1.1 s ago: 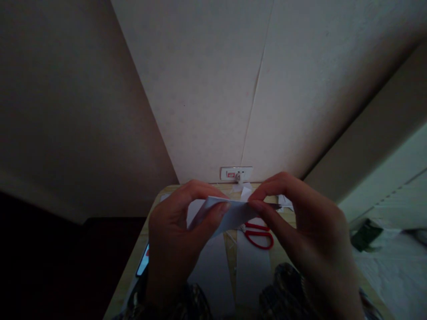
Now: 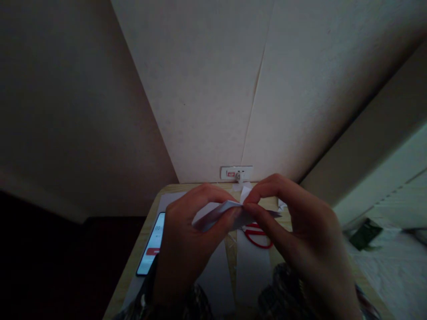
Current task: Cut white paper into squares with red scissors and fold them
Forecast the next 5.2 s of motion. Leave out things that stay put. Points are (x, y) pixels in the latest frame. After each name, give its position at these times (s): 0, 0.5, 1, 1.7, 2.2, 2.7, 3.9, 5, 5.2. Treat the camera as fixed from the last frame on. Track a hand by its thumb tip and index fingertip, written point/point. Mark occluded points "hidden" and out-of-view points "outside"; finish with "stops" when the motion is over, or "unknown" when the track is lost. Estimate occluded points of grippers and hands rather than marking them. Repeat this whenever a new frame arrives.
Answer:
creased white paper square: (234, 213) (236, 215) (239, 218) (242, 229) (253, 225) (282, 218) (284, 234) (213, 179) (233, 195)
left hand: (233, 206)/(238, 212) (242, 207)/(246, 214) (233, 207)/(238, 213) (238, 207)/(242, 212) (236, 209)/(240, 217) (236, 207)/(240, 217) (223, 204)/(234, 186) unknown
right hand: (243, 201)/(246, 210) (240, 204)/(244, 213) (246, 199)/(250, 211) (245, 198)/(250, 213) (265, 193)/(267, 209) (302, 180)/(312, 191) (293, 164)/(299, 178) (256, 188)/(256, 196) (257, 183)/(258, 192)

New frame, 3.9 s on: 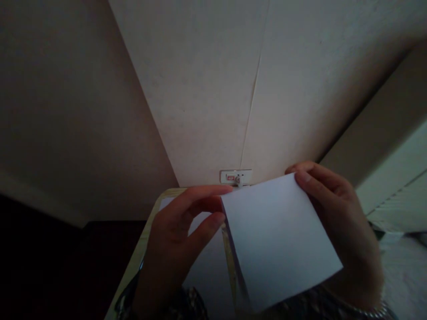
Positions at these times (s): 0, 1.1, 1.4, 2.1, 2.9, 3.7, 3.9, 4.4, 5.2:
creased white paper square: (280, 238) (211, 184) (231, 199) (234, 210) (212, 211) (232, 208) (228, 220) (203, 203) (223, 236)
right hand: (289, 169)/(295, 183) (253, 192)/(253, 201) (255, 187)/(255, 196) (259, 188)/(263, 199) (245, 201)/(243, 207) (251, 193)/(264, 213) (247, 200)/(258, 217) (234, 202)/(241, 228) (258, 208)/(251, 222)

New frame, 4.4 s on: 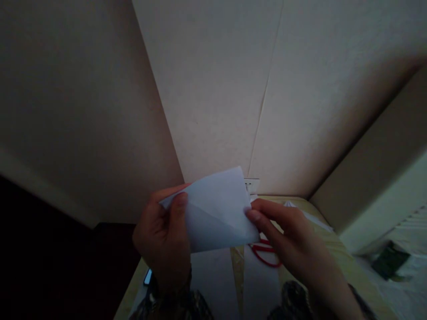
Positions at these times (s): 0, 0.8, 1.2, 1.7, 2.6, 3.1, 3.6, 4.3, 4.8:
creased white paper square: (215, 211) (233, 243) (233, 242) (233, 227) (262, 256) (253, 245) (240, 238) (236, 257) (239, 261)
left hand: (179, 190)/(184, 191) (232, 215)/(231, 221) (223, 205)/(229, 212) (211, 198)/(219, 207) (246, 226)/(246, 236) (235, 220)/(236, 233) (219, 215)/(220, 230) (221, 212)/(219, 234) (232, 221)/(226, 243)
right hand: (243, 211)/(250, 237) (267, 219)/(260, 232) (263, 209)/(260, 222) (257, 206)/(264, 209) (258, 208)/(257, 218) (252, 208)/(258, 223) (253, 207)/(255, 217) (249, 212)/(255, 228) (238, 221)/(245, 236)

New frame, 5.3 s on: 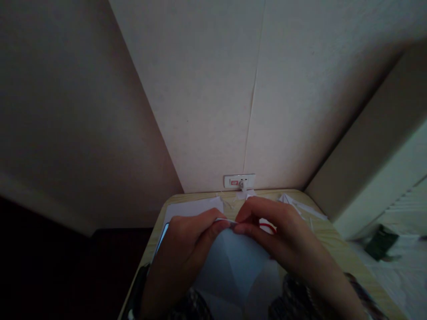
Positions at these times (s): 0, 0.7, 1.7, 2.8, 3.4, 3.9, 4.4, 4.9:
creased white paper square: (230, 262) (220, 252) (222, 247) (236, 255) (229, 255) (223, 229) (228, 217) (229, 220)
left hand: (224, 216)/(222, 241) (207, 210)/(210, 234) (190, 204)/(206, 224) (197, 210)/(213, 204) (200, 205)/(204, 208) (199, 207)/(199, 208) (199, 202)/(197, 211) (202, 199)/(197, 194)
right hand: (233, 223)/(241, 235) (236, 221)/(244, 235) (254, 207)/(261, 228) (260, 207)/(267, 228) (257, 212)/(250, 217) (257, 213)/(253, 219) (258, 205)/(263, 223) (259, 201)/(263, 219)

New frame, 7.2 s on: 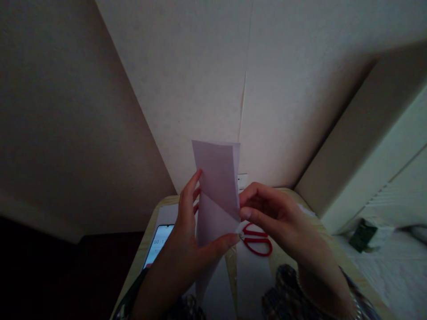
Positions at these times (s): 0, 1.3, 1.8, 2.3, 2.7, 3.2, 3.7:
creased white paper square: (218, 210) (210, 204) (214, 203) (231, 194) (235, 190) (234, 192) (233, 195)
right hand: (230, 211)/(240, 214) (263, 192)/(272, 201) (268, 181)/(268, 183) (278, 177)/(278, 182) (288, 175)/(289, 180) (292, 177)/(292, 184) (289, 181)/(288, 181)

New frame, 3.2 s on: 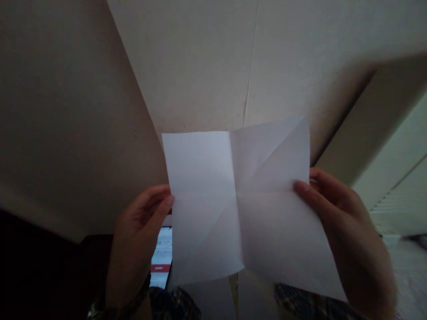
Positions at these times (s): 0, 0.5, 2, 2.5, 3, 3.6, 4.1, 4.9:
creased white paper square: (237, 196) (236, 198) (235, 223) (228, 188) (232, 196) (235, 196) (237, 200) (235, 204)
left hand: (175, 196)/(174, 192) (173, 195)/(168, 191) (170, 204)/(175, 198) (170, 201)/(167, 207) (173, 203)/(170, 206) (173, 201)/(173, 205) (172, 202)/(171, 213) (182, 199)/(177, 196)
right hand: (293, 182)/(293, 189) (290, 185)/(289, 185) (301, 187)/(283, 190) (280, 191)/(292, 219) (284, 193)/(303, 217) (288, 195)/(294, 214) (288, 196)/(286, 207) (290, 192)/(291, 210)

